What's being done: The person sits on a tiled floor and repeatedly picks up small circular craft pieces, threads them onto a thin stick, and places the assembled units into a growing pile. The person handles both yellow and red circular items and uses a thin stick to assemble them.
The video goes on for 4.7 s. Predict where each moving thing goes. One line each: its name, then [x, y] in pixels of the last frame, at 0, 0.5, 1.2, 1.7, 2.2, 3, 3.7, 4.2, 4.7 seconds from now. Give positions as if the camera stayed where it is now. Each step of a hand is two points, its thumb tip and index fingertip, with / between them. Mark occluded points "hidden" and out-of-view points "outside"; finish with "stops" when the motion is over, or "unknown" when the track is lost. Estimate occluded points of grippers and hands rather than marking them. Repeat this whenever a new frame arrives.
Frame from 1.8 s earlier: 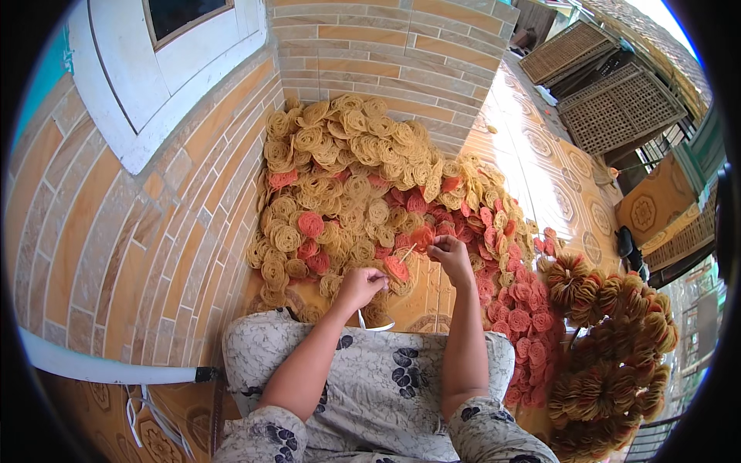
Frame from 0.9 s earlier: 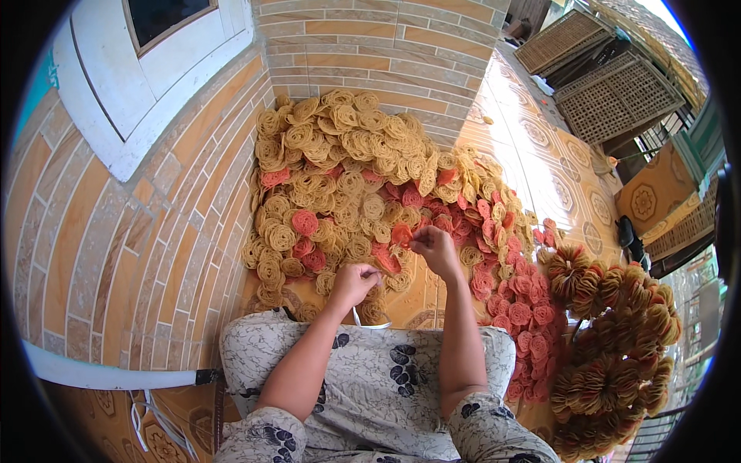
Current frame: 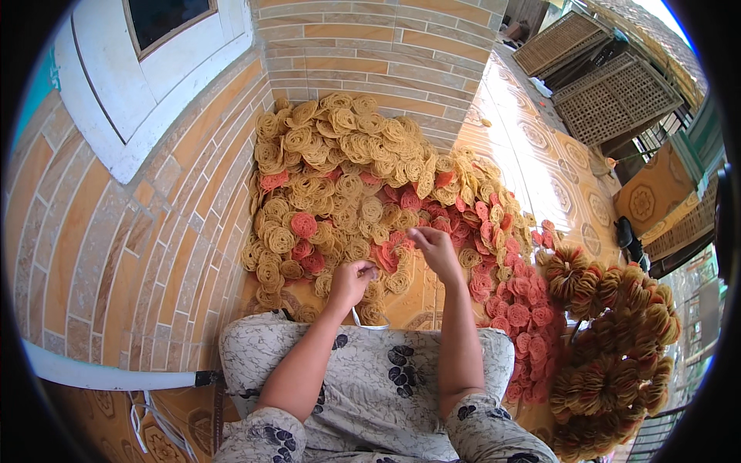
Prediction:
thin wooden stick: [387, 255] [387, 257] [345, 246] [345, 245] [393, 285] [399, 266] [401, 262] [397, 268] [394, 259]
white string of threaded discs: [368, 310] [369, 309] [325, 304] [340, 301] [360, 318] stops
red spiral disc: [384, 259] [386, 291] hidden hidden hidden hidden hidden hidden hidden
red spiral disc: [388, 256] [388, 287] [324, 306] [340, 303] hidden hidden hidden hidden hidden
yellow spiral disc: hidden hidden hidden hidden [406, 234] [413, 244] [386, 275] [382, 279] [379, 276]
yellow spiral disc: hidden hidden hidden hidden hidden hidden [438, 249] [409, 251] [382, 271]
left hand: [376, 269]/[374, 267] [387, 275]/[385, 272] [333, 288]/[335, 296] [339, 278]/[341, 285] [380, 301]/[375, 306] [390, 283]/[388, 289] [388, 283]/[388, 286] [387, 287]/[385, 292] [382, 283]/[380, 287]
right hand: [411, 233]/[410, 233] [392, 245]/[393, 250] [341, 302]/[328, 281] [340, 305]/[329, 288] [419, 228]/[419, 223] [429, 233]/[411, 233] [430, 263]/[436, 251] [420, 255]/[421, 254] [413, 256]/[417, 248]

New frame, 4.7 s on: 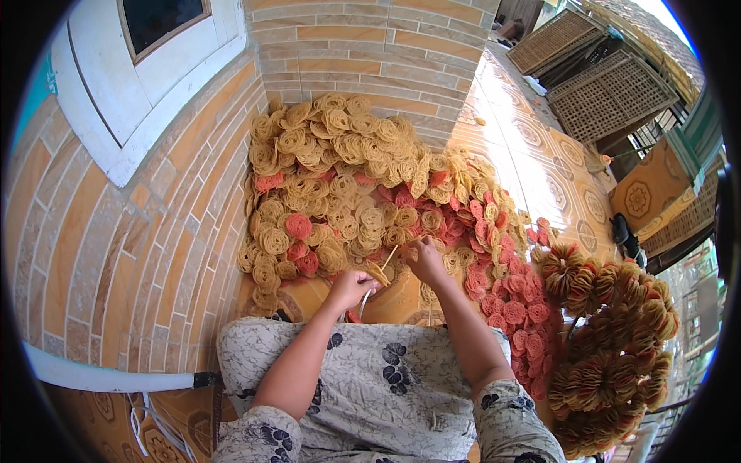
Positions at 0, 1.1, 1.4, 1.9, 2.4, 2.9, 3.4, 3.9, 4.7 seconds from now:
yellow spiral disc: [411, 251] [400, 245] [399, 243] [384, 274] hidden hidden hidden hidden hidden
yellow spiral disc: hidden hidden hidden [431, 249] [413, 258] [383, 276] hidden hidden hidden
yellow spiral disc: hidden hidden hidden hidden hidden [420, 255] [406, 245] [384, 268] [380, 270]
right hand: [408, 255]/[411, 247] [414, 253]/[415, 250] [412, 252]/[415, 246] [439, 242]/[442, 239] [423, 251]/[425, 258] [413, 262]/[425, 258] [406, 255]/[410, 257] [413, 250]/[403, 241] [399, 250]/[398, 250]

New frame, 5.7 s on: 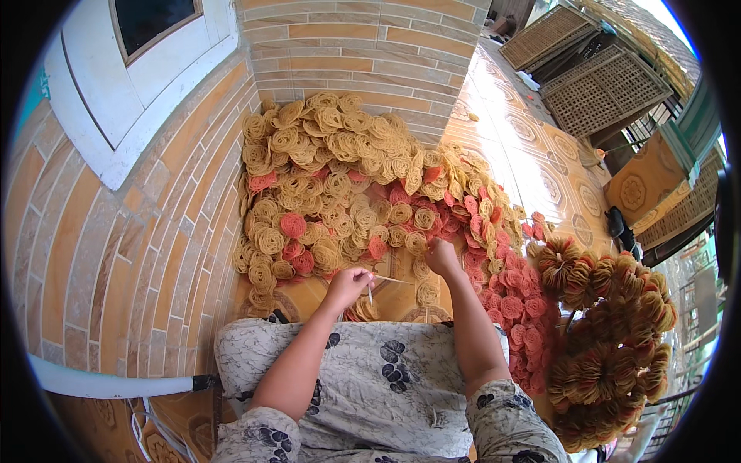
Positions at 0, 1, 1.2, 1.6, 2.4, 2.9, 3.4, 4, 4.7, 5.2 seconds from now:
thin wooden stick: [388, 279] [393, 268] [394, 264] [390, 268] [374, 246] [377, 251] [383, 247] [381, 249] [377, 252] [375, 256]
yellow spiral disc: [426, 249] [389, 271] [384, 281] [382, 281] [362, 265] hidden hidden hidden hidden hidden
yellow spiral disc: hidden [417, 269] [415, 265] [401, 247] [366, 260] hidden hidden hidden hidden hidden
red spiral disc: [377, 247] [377, 247] [377, 247] [377, 247] [391, 227] [374, 259] [375, 260] [376, 259] [377, 278] hidden
red spiral disc: hidden hidden hidden hidden hidden hidden [412, 228] [395, 233] [379, 275] [367, 284]
left hand: [372, 274]/[373, 279] [379, 281]/[377, 279] [380, 285]/[378, 284] [381, 286]/[377, 286] [361, 269]/[365, 268] [365, 273]/[369, 274] [370, 275]/[373, 274] [372, 274]/[375, 274] [369, 263]/[369, 258] [364, 278]/[364, 280]
right hand: [423, 254]/[429, 244] [413, 243]/[411, 245] [415, 267]/[423, 257] [406, 258]/[412, 250] [392, 238]/[390, 242] [399, 246]/[389, 243] [418, 234]/[422, 230] [399, 244]/[401, 241] [382, 243]/[383, 250] [390, 268]/[401, 257]

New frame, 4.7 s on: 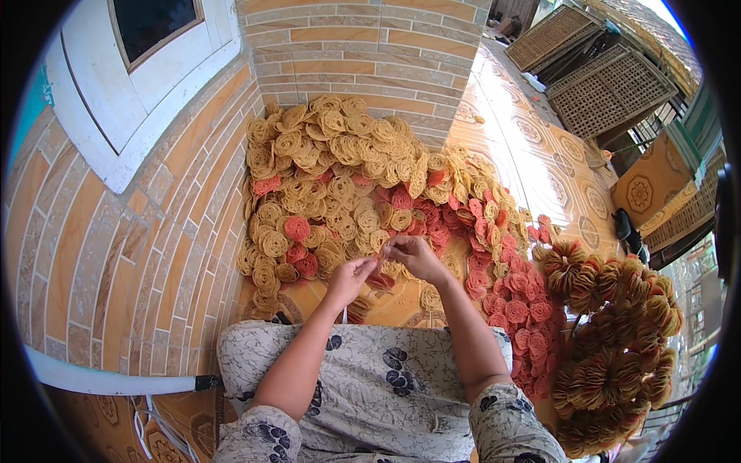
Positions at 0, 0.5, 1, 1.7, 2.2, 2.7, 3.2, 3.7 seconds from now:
yellow spiral disc: hidden [397, 249] [386, 242] [372, 270] [372, 276] hidden hidden hidden
yellow spiral disc: hidden hidden hidden hidden [395, 238] [386, 267] [373, 273] hidden
yellow spiral disc: hidden hidden hidden hidden hidden hidden [403, 248] [382, 265]
left hand: [373, 266]/[373, 261] [368, 281]/[368, 283] stops
right hand: [385, 246]/[387, 254] [395, 272]/[406, 260] [397, 249]/[403, 245] [391, 262]/[396, 255] [402, 245]/[406, 244] [404, 266]/[403, 254] [395, 253]/[396, 251] [410, 230]/[394, 236]

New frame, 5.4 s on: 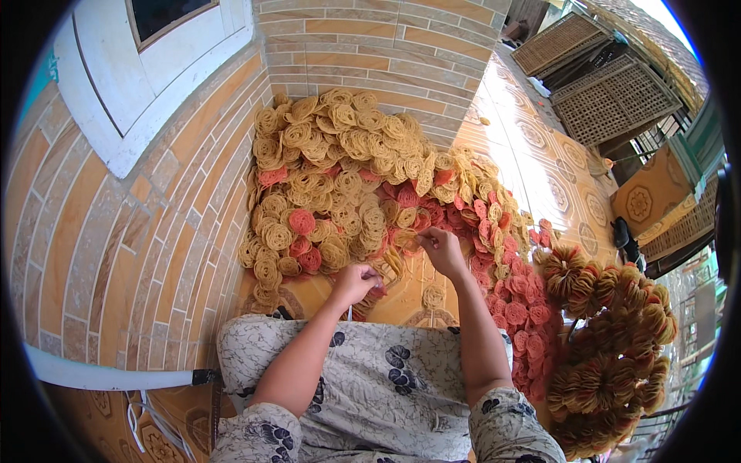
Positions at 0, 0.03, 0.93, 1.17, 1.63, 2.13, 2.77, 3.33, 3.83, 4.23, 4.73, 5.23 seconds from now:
thin wooden stick: [388, 262] [388, 262] [389, 272] [390, 271] [391, 270] [378, 257] [387, 254] [393, 249] [399, 242] stops
yellow spiral disc: [406, 240] [400, 243] [399, 265] [397, 265] hidden hidden hidden hidden hidden hidden hidden hidden
yellow spiral disc: [433, 297] [433, 297] [433, 297] [429, 289] [415, 244] [382, 245] hidden hidden hidden hidden hidden hidden
red spiral disc: hidden hidden hidden hidden hidden hidden hidden hidden hidden [437, 229] [413, 226] [417, 224]
left hand: [381, 279]/[378, 280] [381, 279]/[378, 280] [384, 282]/[382, 283] [384, 284]/[382, 284] [382, 281]/[379, 282] [372, 268]/[371, 269] [375, 272]/[372, 271] [390, 264]/[387, 254] [387, 268]/[387, 271] stops
right hand: [417, 241]/[418, 240] [414, 243]/[415, 241] [427, 288]/[425, 277] [432, 294]/[434, 282] [419, 253]/[425, 250] [417, 223]/[412, 211] [411, 231]/[417, 231] [395, 250]/[395, 247] [431, 214]/[434, 212] [436, 232]/[439, 229] [421, 226]/[416, 225] [415, 237]/[416, 234]

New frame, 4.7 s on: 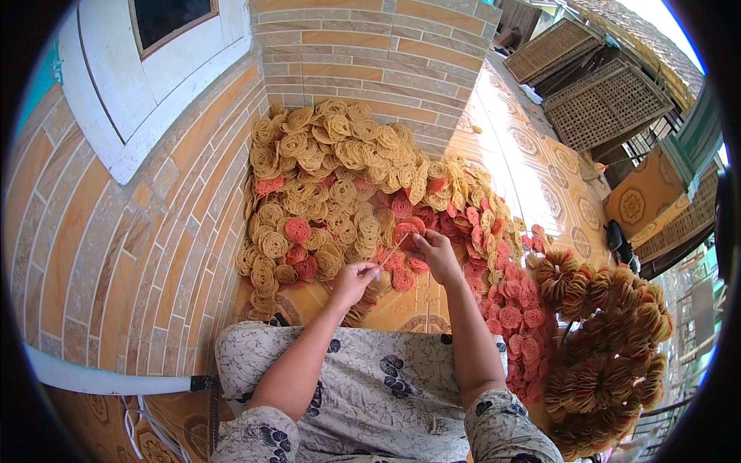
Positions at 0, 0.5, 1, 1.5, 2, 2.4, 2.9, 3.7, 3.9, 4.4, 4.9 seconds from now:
thin wooden stick: [393, 251] [395, 252] [392, 246] [392, 252] [387, 251] [382, 246] [366, 241] [390, 264] stops
red spiral disc: [406, 234] [410, 232] [380, 264] [378, 269] [378, 266] hidden hidden hidden hidden hidden hidden
red spiral disc: hidden hidden [418, 246] [408, 230] [398, 228] [377, 274] [365, 271] hidden hidden hidden hidden
left hand: [378, 269]/[379, 270] [380, 272]/[382, 273] [377, 268]/[379, 268] [377, 273]/[378, 275] [376, 271]/[377, 273] [366, 254]/[362, 244] [359, 258]/[359, 262] [380, 283]/[379, 281] [384, 282]/[383, 280] [383, 281]/[381, 280] [380, 276]/[379, 275]
right hand: [415, 233]/[409, 233] [409, 245]/[410, 241] [433, 251]/[423, 237] [413, 234]/[408, 236] [404, 235]/[400, 237] [391, 243]/[390, 239] [367, 218]/[367, 218] [414, 250]/[412, 243] [418, 250]/[413, 243] [413, 245]/[413, 234] [418, 244]/[409, 232]

